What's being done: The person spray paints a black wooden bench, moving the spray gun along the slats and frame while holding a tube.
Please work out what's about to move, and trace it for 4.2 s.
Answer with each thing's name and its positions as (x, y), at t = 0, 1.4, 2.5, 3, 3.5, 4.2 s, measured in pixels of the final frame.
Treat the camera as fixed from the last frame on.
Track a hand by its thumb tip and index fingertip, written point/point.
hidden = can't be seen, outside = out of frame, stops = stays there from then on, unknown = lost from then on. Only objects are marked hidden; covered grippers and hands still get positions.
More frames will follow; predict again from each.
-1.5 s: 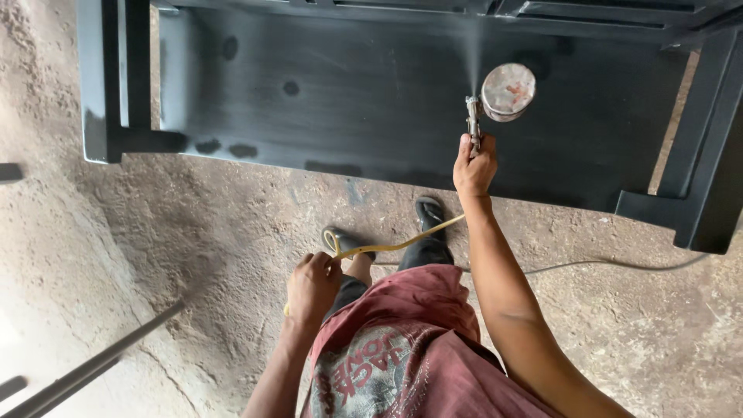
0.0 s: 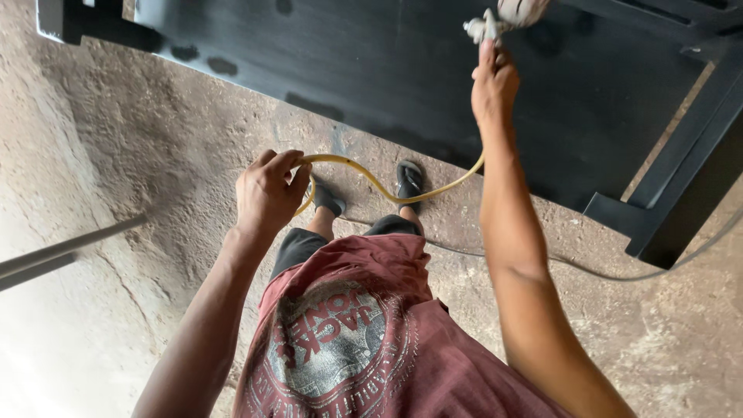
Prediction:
metal spray gun with paint cup: (499, 21) (532, 92) (542, 93) (553, 103) (660, 156) (706, 141)
yellow air hose: (369, 176) (419, 162) (416, 163) (418, 162) (453, 179) (471, 174)
left hand: (307, 166)/(302, 158) (380, 134)/(368, 139) (375, 142)/(365, 148) (376, 140)/(365, 145) (404, 144)/(391, 150) (417, 139)/(403, 144)
right hand: (487, 42)/(482, 54) (503, 120)/(513, 121) (513, 119)/(521, 122) (519, 129)/(529, 122) (613, 166)/(607, 169) (652, 153)/(645, 160)

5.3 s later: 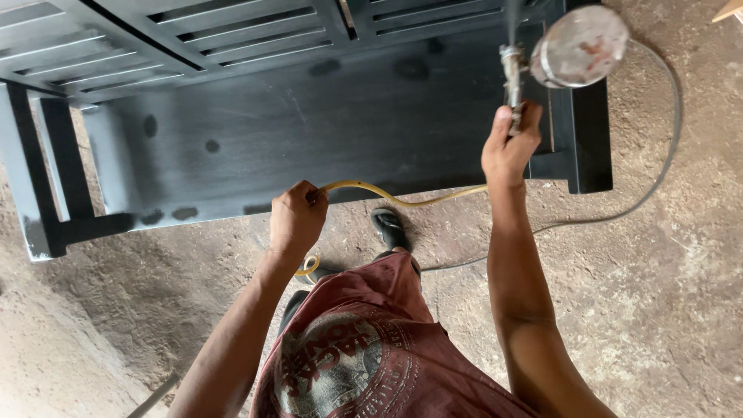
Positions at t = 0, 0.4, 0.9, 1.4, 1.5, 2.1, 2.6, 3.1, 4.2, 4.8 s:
metal spray gun with paint cup: (534, 67) (413, 103) (416, 78) (416, 54) (412, 56) (525, 122) (532, 106) (543, 99) (534, 138) (577, 80)
yellow air hose: (383, 194) (357, 197) (345, 196) (336, 188) (336, 190) (385, 211) (419, 209) (415, 203) (382, 220) (342, 207)
left hand: (321, 190)/(316, 199) (303, 192)/(299, 201) (289, 195)/(284, 204) (276, 193)/(275, 204) (277, 194)/(275, 204) (339, 198)/(336, 206) (386, 209)/(375, 212) (378, 201)/(367, 206) (332, 216)/(327, 223) (258, 230)/(258, 231)
right hand: (506, 105)/(515, 102) (402, 140)/(413, 114) (400, 126)/(411, 101) (387, 107)/(401, 85) (387, 108)/(401, 84) (492, 147)/(496, 149) (506, 125)/(513, 135) (514, 120)/(519, 128) (502, 154)/(506, 155) (564, 94)/(546, 101)

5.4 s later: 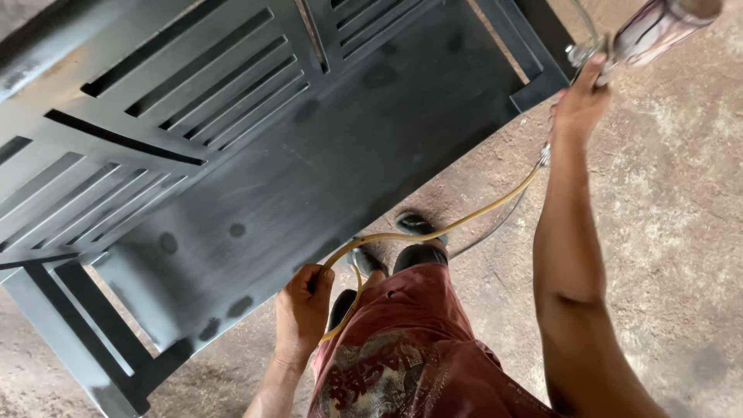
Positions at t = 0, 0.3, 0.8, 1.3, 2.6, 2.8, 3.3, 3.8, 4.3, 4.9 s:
metal spray gun with paint cup: (618, 46) (536, 96) (656, 21) outside outside (600, 26) (453, 353) outside outside (441, 417)
yellow air hose: (406, 238) (392, 263) (480, 254) (554, 168) (646, 160) (621, 251) (603, 399) outside outside (517, 414)
left hand: (327, 275)/(329, 277) (325, 281)/(322, 278) (403, 300)/(394, 294) (483, 217)/(474, 215) (588, 186)/(574, 194) (579, 258)/(568, 269) (562, 398)/(560, 389) outside outside outside
right hand: (597, 56)/(572, 77) (507, 133)/(500, 138) (618, 71)/(595, 76) outside outside (604, 93)/(581, 91) (514, 343)/(490, 349) (510, 407)/(483, 412) (507, 407)/outside outside/(451, 380)

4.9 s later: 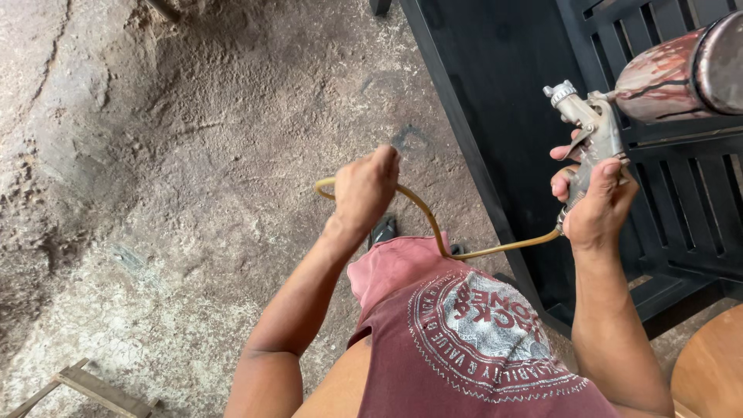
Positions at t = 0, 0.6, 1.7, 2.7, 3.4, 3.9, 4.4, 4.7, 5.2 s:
metal spray gun with paint cup: (615, 107) (585, 98) outside outside outside outside outside outside outside
yellow air hose: (432, 218) (431, 218) (408, 157) outside outside outside outside outside outside
left hand: (400, 156)/(389, 166) (416, 155)/(413, 152) (410, 86)/(407, 72) outside outside outside outside outside outside
right hand: (618, 165)/(574, 139) (593, 152)/(545, 136) outside/(470, 14) outside outside outside outside outside outside

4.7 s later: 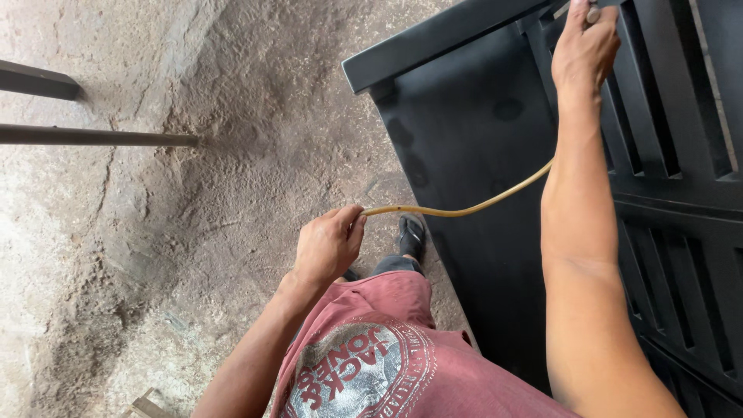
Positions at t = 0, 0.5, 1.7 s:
metal spray gun with paint cup: (590, 10) (464, 27) outside
yellow air hose: (441, 212) (411, 235) (377, 194)
left hand: (364, 218)/(359, 218) (343, 217)/(341, 212) (305, 178)/(304, 173)
right hand: outside/(581, 25) (469, 48)/(469, 75) outside/(541, 11)

